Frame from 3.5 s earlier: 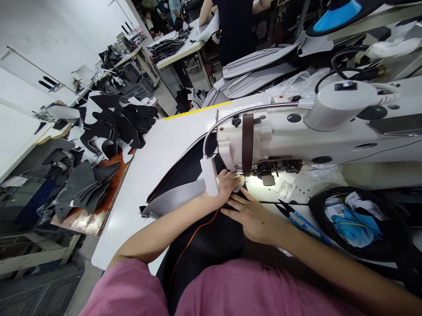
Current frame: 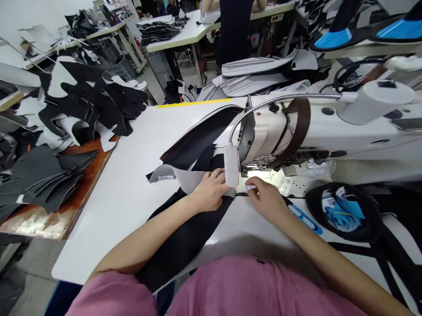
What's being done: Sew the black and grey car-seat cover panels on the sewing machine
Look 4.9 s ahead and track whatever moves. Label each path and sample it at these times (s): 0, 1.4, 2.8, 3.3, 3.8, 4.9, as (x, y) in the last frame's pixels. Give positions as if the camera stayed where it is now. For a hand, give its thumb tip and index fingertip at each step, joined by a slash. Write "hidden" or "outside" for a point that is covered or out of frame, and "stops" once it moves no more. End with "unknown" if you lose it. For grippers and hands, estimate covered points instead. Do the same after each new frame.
black and grey seat cover with orange piping: (191, 195) (191, 192) (193, 190) (199, 191) (203, 195) (202, 183)
small white label: (251, 187) (242, 181) hidden hidden hidden hidden
left hand: (218, 195)/(235, 182) (220, 196)/(233, 178) (234, 174)/(235, 170) (241, 173)/(241, 169) (243, 174)/(244, 170) unknown
right hand: (252, 189)/(247, 188) (242, 185)/(239, 176) (239, 199)/(234, 194) (252, 194)/(246, 194) (256, 194)/(249, 195) (246, 185)/(244, 176)

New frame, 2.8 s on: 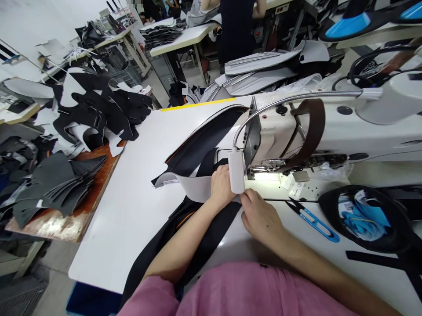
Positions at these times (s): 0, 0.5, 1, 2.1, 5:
black and grey seat cover with orange piping: (198, 195) (204, 196) (208, 200) (206, 188) (203, 196)
left hand: (239, 178)/(241, 173) (247, 177)/(247, 172) (249, 177)/(250, 173) unknown
right hand: (246, 204)/(240, 198) (260, 198)/(253, 198) (263, 198)/(257, 199) (253, 189)/(250, 179) unknown

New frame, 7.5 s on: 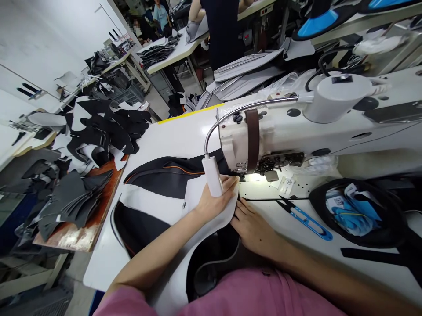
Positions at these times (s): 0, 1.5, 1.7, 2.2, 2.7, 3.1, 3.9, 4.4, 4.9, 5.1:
black and grey seat cover with orange piping: (165, 197) (166, 199) (166, 200) (167, 201) (166, 202) (167, 202) (175, 200) (166, 202) (160, 207) (162, 206)
long grey-backed black panel: (194, 233) (200, 243) (200, 239) (209, 230) (212, 213) (217, 195) (217, 193) (217, 191) (212, 193) (212, 193)
small blue label: hidden hidden hidden hidden hidden hidden (365, 204) (256, 189) hidden hidden
left hand: (233, 192)/(239, 183) (243, 186)/(244, 183) (248, 197)/(244, 189) (236, 195)/(243, 195) (236, 199)/(241, 198) (236, 200)/(244, 199) (248, 191)/(245, 185) (240, 189)/(240, 178) (235, 191)/(243, 182) (236, 189)/(246, 182)
right hand: (236, 223)/(222, 212) (244, 216)/(232, 205) (244, 219)/(233, 210) (240, 232)/(231, 228) (238, 229)/(230, 224) (239, 232)/(233, 227) (372, 207)/(372, 209) (262, 190)/(263, 193) (250, 206)/(239, 203) (250, 205)/(240, 203)

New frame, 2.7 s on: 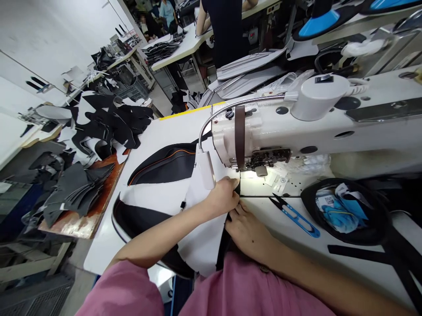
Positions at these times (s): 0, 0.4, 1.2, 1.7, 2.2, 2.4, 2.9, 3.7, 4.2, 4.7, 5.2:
long grey-backed black panel: (206, 206) (212, 189) stops
small blue label: hidden hidden (352, 203) (249, 185) hidden hidden hidden hidden hidden hidden hidden
left hand: (230, 194)/(234, 194) (230, 195)/(237, 195) (242, 187)/(239, 182) (234, 185)/(235, 174) (230, 187)/(238, 178) (231, 185)/(241, 178) (229, 186)/(236, 179) (235, 182)/(241, 181) (234, 184)/(239, 183) (234, 181)/(238, 181) (231, 183)/(240, 177)
right hand: (230, 223)/(223, 218) (231, 226)/(226, 221) (359, 205)/(359, 208) (254, 186)/(256, 189) (243, 202)/(232, 198) (243, 201)/(234, 199) (241, 202)/(234, 199) (242, 202)/(235, 199) (241, 202)/(235, 199) (242, 202)/(235, 198) (277, 214)/(268, 208)

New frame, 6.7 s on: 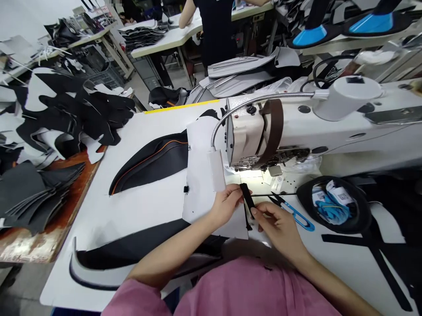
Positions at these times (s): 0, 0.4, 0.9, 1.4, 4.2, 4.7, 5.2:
black and grey seat cover with orange piping: (155, 202) (155, 202) (157, 201) (158, 197) (186, 167) (177, 185) (169, 203)
long grey-backed black panel: (211, 184) (211, 184) (212, 186) (212, 178) (201, 145) (196, 147) (192, 150)
black elastic strap: (248, 199) (244, 204) (240, 181) hidden (209, 137) hidden hidden
notched black and grey panel: hidden hidden hidden hidden (80, 138) (47, 132) outside
left hand: (244, 190)/(252, 196) (248, 191)/(246, 203) (234, 177)/(236, 180) (230, 172)/(231, 176) (158, 163)/(155, 158) unknown
right hand: (252, 209)/(257, 219) (251, 201)/(251, 201) (248, 191)/(241, 187) (247, 190)/(239, 193) (210, 195)/(202, 182) unknown

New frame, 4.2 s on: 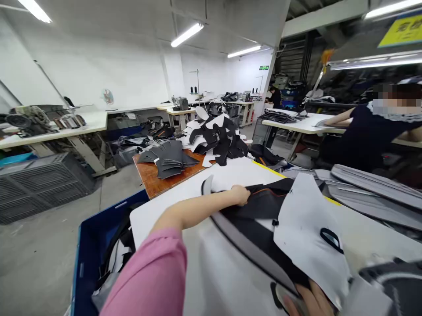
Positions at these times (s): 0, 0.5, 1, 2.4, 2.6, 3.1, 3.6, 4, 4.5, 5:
black and grey seat cover with orange piping: (264, 230) (244, 234) (225, 239) (216, 259) (218, 265) (219, 265) (217, 264) (219, 268) stops
long grey-backed black panel: (311, 235) (298, 229) (288, 224) outside outside outside outside outside outside outside
notched black and grey panel: (223, 153) (221, 144) (218, 133) (286, 225) (285, 224) (284, 224) (281, 222) (285, 227) (294, 236) (296, 241)

